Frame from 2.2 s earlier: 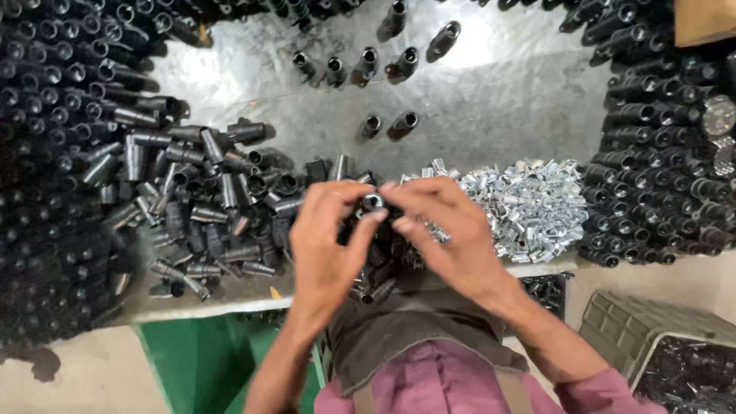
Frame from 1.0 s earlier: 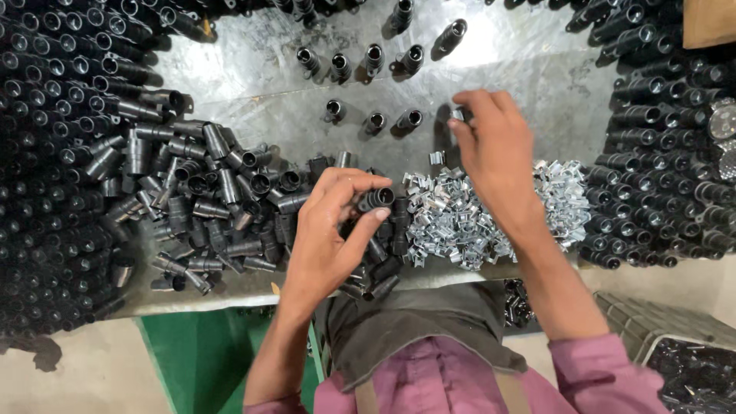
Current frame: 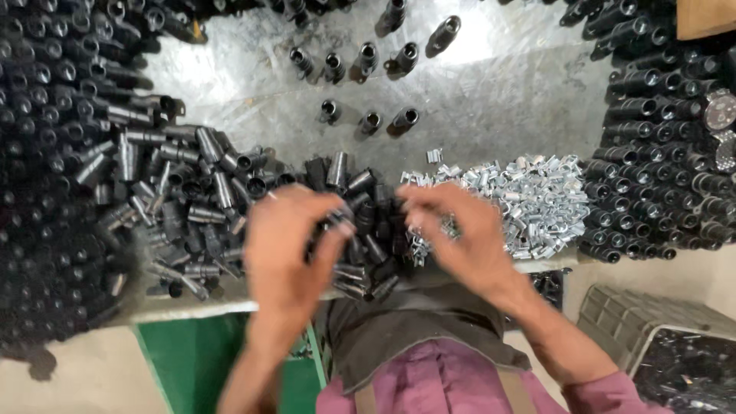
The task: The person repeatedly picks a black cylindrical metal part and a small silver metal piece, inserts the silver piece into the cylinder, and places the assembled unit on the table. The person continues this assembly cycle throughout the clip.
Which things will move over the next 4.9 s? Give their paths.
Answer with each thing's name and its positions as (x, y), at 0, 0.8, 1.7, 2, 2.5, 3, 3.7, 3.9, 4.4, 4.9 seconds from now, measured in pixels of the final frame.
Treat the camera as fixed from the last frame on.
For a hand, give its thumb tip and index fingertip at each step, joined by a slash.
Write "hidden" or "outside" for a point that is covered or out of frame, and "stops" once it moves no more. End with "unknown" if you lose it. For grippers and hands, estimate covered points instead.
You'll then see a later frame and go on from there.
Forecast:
black metal cylinder: (336, 221) (271, 96) stops
black metal cylinder: hidden hidden (382, 218) (247, 53) (242, 42) (298, 114) (236, 41) stops
black metal cylinder: hidden (306, 134) (310, 127) (310, 127) (310, 127) (310, 127) (310, 127) (323, 139) (358, 173) (428, 106)
black metal cylinder: (404, 120) (404, 120) (404, 120) (404, 120) (404, 120) (404, 120) (404, 120) (404, 120) (404, 120) (397, 144)
left hand: (343, 228)/(331, 204) (353, 173)/(347, 151) (385, 222)/(379, 195) (258, 67)/(236, 41) (249, 54)/(215, 18) (305, 120)/(292, 95) (302, 141)/(276, 102) (312, 119)/(315, 86) (380, 176)/(366, 158) (398, 157)/(408, 130)
right hand: (412, 215)/(404, 189) (455, 146)/(450, 133) (399, 228)/(390, 202) (435, 155)/(441, 137) (442, 154)/(445, 124) (303, 110)/(299, 89) (447, 152)/(453, 139) (445, 150)/(437, 137) (400, 175)/(391, 158) (468, 158)/(463, 146)

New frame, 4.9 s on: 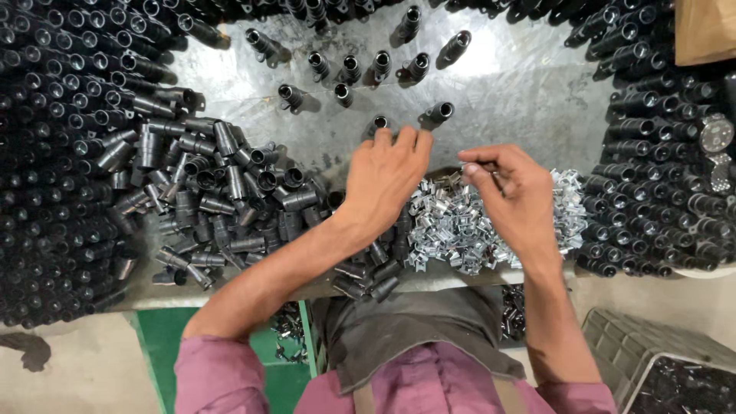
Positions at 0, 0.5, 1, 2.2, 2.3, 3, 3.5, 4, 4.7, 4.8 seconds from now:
black metal cylinder: (404, 150) (397, 173) (415, 186) (396, 101) stops
black metal cylinder: hidden hidden hidden (362, 191) (377, 190) (341, 148) (337, 134) stops
black metal cylinder: hidden hidden hidden hidden hidden hidden (343, 194) (389, 209) (377, 162) (377, 162)
small silver clip: (467, 167) (421, 178) (424, 185) hidden hidden hidden hidden hidden hidden hidden
left hand: (405, 164)/(416, 139) (398, 177)/(408, 153) (408, 199)/(415, 167) (375, 196)/(361, 171) (381, 202)/(375, 173) (350, 157)/(342, 132) (351, 201)/(347, 175) (382, 214)/(388, 183) (392, 208)/(368, 183) (398, 212)/(381, 187)
right hand: (473, 169)/(468, 157) (431, 180)/(429, 167) (437, 193)/(435, 179) (433, 193)/(428, 181) (419, 198)/(413, 185) (421, 183)/(406, 171) (415, 187)/(411, 174) (407, 211)/(401, 195) (413, 177)/(409, 162) (421, 178)/(415, 165)

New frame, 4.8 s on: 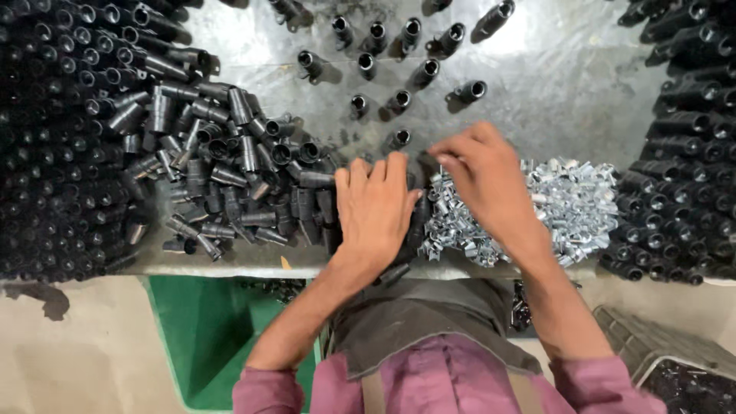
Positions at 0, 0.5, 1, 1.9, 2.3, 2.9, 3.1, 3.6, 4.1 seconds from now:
black metal cylinder: hidden (421, 200) (434, 161) (435, 123) stops
black metal cylinder: hidden hidden hidden (441, 207) (449, 195) (473, 204) (514, 79) (502, 77) (502, 77)
black metal cylinder: hidden hidden hidden hidden hidden hidden hidden (365, 176) (419, 206)
left hand: (416, 194)/(400, 166) (421, 216)/(419, 186) (440, 172)/(434, 147) (444, 222)/(452, 197) (444, 205)/(459, 177) (461, 215)/(469, 185) (511, 88)/(518, 65) (370, 190)/(365, 162) (412, 213)/(414, 186)
right hand: (444, 160)/(439, 145) (442, 204)/(438, 188) (467, 190)/(472, 172) (509, 178)/(512, 154) (477, 205)/(473, 190) (498, 209)/(500, 184) (503, 156)/(511, 146) (460, 173)/(454, 161) (433, 212)/(432, 194)

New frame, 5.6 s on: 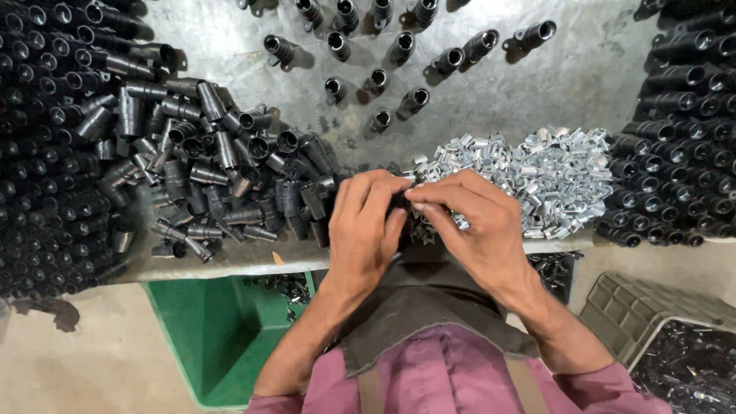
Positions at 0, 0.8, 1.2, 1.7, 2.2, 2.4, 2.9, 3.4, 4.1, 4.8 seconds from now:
black metal cylinder: (401, 200) (346, 139) stops
black metal cylinder: hidden hidden (350, 192) (364, 232) (295, 94) stops
black metal cylinder: hidden hidden hidden hidden hidden hidden (360, 189) (346, 221) (251, 41) (251, 41)
left hand: (399, 210)/(401, 184) (327, 159)/(306, 134) (341, 192)/(339, 168) (376, 247)/(376, 212) (304, 90)/(279, 43) (299, 156)/(279, 115) (368, 204)/(368, 175) (355, 230)/(357, 201) (266, 102)/(227, 76) (332, 150)/(318, 122)
right hand: (425, 207)/(418, 191) (405, 176)/(402, 163) (389, 191)/(378, 176) (389, 242)/(376, 226) (413, 144)/(416, 133) (417, 164)/(424, 155) (393, 188)/(379, 175) (372, 228)/(358, 213) (469, 138)/(471, 122) (431, 162)/(425, 150)

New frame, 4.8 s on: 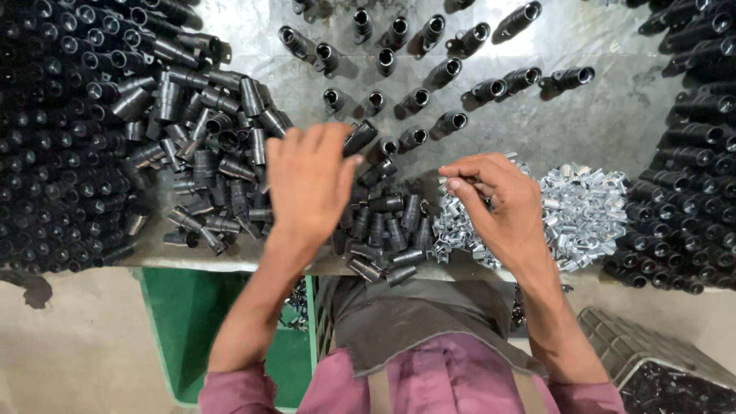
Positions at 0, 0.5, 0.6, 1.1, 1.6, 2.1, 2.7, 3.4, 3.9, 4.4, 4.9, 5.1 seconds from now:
black metal cylinder: hidden (363, 184) (376, 192) (370, 227) (347, 166) (346, 133) stops
black metal cylinder: hidden hidden hidden hidden hidden (385, 179) (386, 224) (362, 160) stops
black metal cylinder: hidden hidden hidden hidden hidden hidden hidden (393, 198) (419, 199) (414, 176) (421, 168) (421, 168)
small silver clip: (443, 181) (390, 186) (397, 192) hidden hidden hidden hidden hidden hidden hidden hidden hidden
small silver clip: hidden hidden hidden hidden hidden hidden hidden (495, 160) (428, 195) hidden hidden hidden
small silver clip: hidden hidden hidden hidden hidden hidden hidden hidden hidden hidden (446, 195) (424, 213)
left hand: (356, 157)/(347, 129) (373, 194)/(361, 170) (376, 195)/(360, 174) (379, 239)/(380, 208) (371, 161)/(354, 137) (386, 191)/(383, 165) (391, 234)/(393, 204) (390, 206)/(396, 176) (414, 209)/(415, 182) (424, 194)/(403, 168) (411, 227)/(400, 207) (409, 223)/(401, 202)
right hand: (453, 182)/(449, 169) (398, 188)/(395, 176) (406, 193)/(401, 179) (398, 245)/(386, 225) (503, 170)/(497, 147) (457, 191)/(446, 176) (404, 235)/(400, 217) (486, 163)/(486, 150) (446, 199)/(440, 185) (480, 158)/(479, 140) (450, 194)/(447, 181) (436, 218)/(425, 199)

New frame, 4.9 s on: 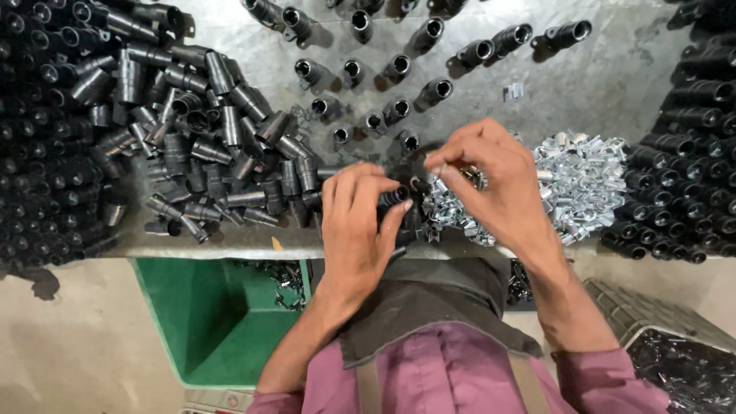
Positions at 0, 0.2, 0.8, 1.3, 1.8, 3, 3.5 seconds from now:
black metal cylinder: (394, 197) (400, 191) (379, 169) stops
black metal cylinder: hidden hidden hidden (349, 170) (381, 218) (441, 122) (441, 122)
black metal cylinder: hidden hidden hidden hidden hidden (338, 271) (321, 293)
small silver clip: (436, 170) (413, 190) hidden hidden hidden hidden hidden
small silver clip: (513, 92) (513, 92) (509, 93) (469, 152) hidden hidden hidden
left hand: (401, 206)/(386, 186) (398, 202)/(388, 180) (395, 177)/(379, 155) (351, 186)/(347, 159) (378, 220)/(393, 186) (365, 261)/(348, 243) (340, 300)/(329, 283)
right hand: (440, 169)/(437, 155) (426, 195)/(413, 175) (503, 119)/(515, 101) (468, 152)/(467, 136) (399, 221)/(391, 204) (483, 126)/(477, 108) (475, 197)/(454, 194)

